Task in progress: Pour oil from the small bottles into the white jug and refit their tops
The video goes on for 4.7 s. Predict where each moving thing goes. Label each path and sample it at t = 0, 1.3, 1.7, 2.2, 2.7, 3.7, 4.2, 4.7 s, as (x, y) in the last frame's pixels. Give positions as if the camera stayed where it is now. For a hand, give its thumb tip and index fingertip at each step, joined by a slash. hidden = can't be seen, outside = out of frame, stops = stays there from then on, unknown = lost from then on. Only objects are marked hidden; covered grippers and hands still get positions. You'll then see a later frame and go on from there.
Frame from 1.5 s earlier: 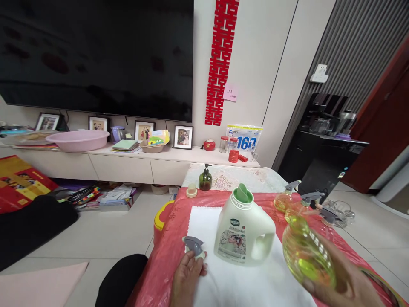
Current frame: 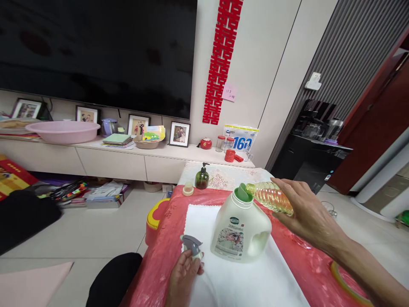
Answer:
ribbed yellow plastic bottle: (272, 197) (271, 195) (272, 195) (271, 194) (270, 194) (270, 191) (269, 189) (268, 185)
right hand: (279, 205)/(272, 181) (283, 202)/(271, 180) (282, 201)/(271, 179) (281, 200)/(270, 179) (287, 200)/(270, 179) (291, 197)/(268, 176) (292, 193)/(269, 175) (291, 186)/(265, 172)

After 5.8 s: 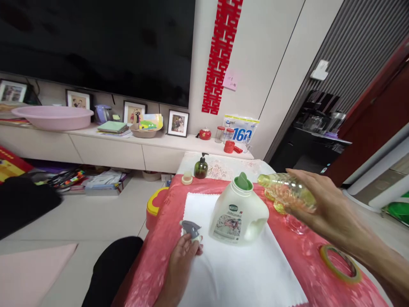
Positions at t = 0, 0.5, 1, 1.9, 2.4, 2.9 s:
ribbed yellow plastic bottle: (288, 192) (265, 283) (246, 290) (241, 288) (239, 287) (239, 294)
gray and white spray top: (191, 230) (174, 218) (174, 225) (205, 243) (208, 246) (209, 247)
left hand: (199, 238)/(196, 235) (183, 223)/(181, 222) (187, 231)/(182, 223) (217, 258)/(213, 248) (219, 261)/(215, 248) (217, 265)/(217, 249)
right hand: (289, 200)/(287, 174) (272, 299)/(266, 259) outside/(249, 263) outside/(245, 261) (243, 306)/(246, 262) outside/(244, 265)

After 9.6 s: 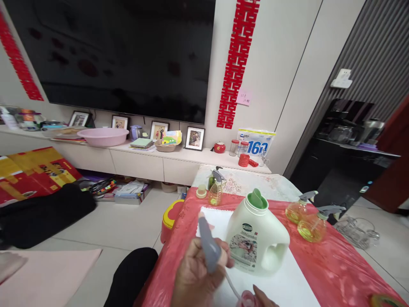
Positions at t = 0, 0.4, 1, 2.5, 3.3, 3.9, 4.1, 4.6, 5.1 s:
clear pink plastic bottle: hidden (322, 290) (290, 206) (287, 189) (292, 182) (292, 177) (292, 176) (293, 191) (300, 298)
gray and peach spray top: (209, 243) (195, 231) (200, 252) (199, 253) (199, 253) (199, 253) (199, 253) (199, 253) (193, 241)
left hand: (223, 253)/(212, 248) (200, 245)/(198, 239) (208, 263)/(203, 248) (206, 265)/(202, 250) (206, 266)/(203, 254) (206, 265)/(203, 252) (206, 266)/(203, 254) (205, 266)/(203, 253) (199, 251)/(197, 249)

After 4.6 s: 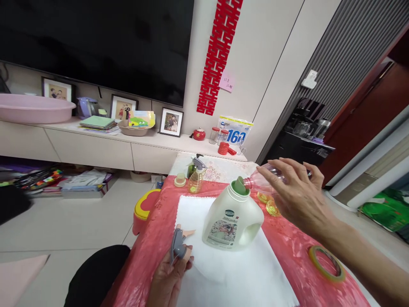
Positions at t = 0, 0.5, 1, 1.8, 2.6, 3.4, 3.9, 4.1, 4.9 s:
clear pink plastic bottle: (273, 178) (272, 266) (252, 281) (234, 300) outside outside outside outside outside
gray and peach spray top: (179, 243) (172, 233) (178, 238) (202, 257) (205, 257) (205, 256) (202, 257) (203, 268) (199, 271)
left hand: (186, 255)/(183, 242) (179, 242)/(177, 240) (189, 251)/(184, 248) (215, 277)/(209, 261) (213, 284)/(210, 265) (213, 278)/(209, 261) (212, 273)/(208, 266) (210, 275)/(207, 260) (208, 280)/(205, 269)
right hand: (281, 184)/(262, 170) (273, 275)/(264, 244) (260, 293)/(244, 259) outside/(234, 270) outside/(232, 278) outside/(229, 278) outside/(225, 282) outside/(223, 282) outside/(221, 285)

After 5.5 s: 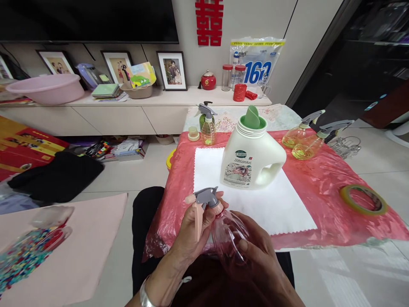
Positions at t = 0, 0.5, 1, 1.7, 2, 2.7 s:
clear pink plastic bottle: (231, 241) (228, 240) (227, 242) (229, 245) (229, 245) (221, 212)
gray and peach spray top: (206, 199) (205, 197) (202, 197) (205, 195) (203, 194) (203, 183)
left hand: (216, 210)/(219, 195) (211, 205)/(219, 196) (216, 206)/(214, 192) (216, 205)/(220, 199) (216, 205)/(217, 197) (213, 195)/(216, 188)
right hand: (241, 243)/(231, 214) (238, 241)/(228, 214) (236, 238)/(225, 214) (239, 234)/(222, 219) (239, 235)/(224, 217) (224, 221)/(223, 188)

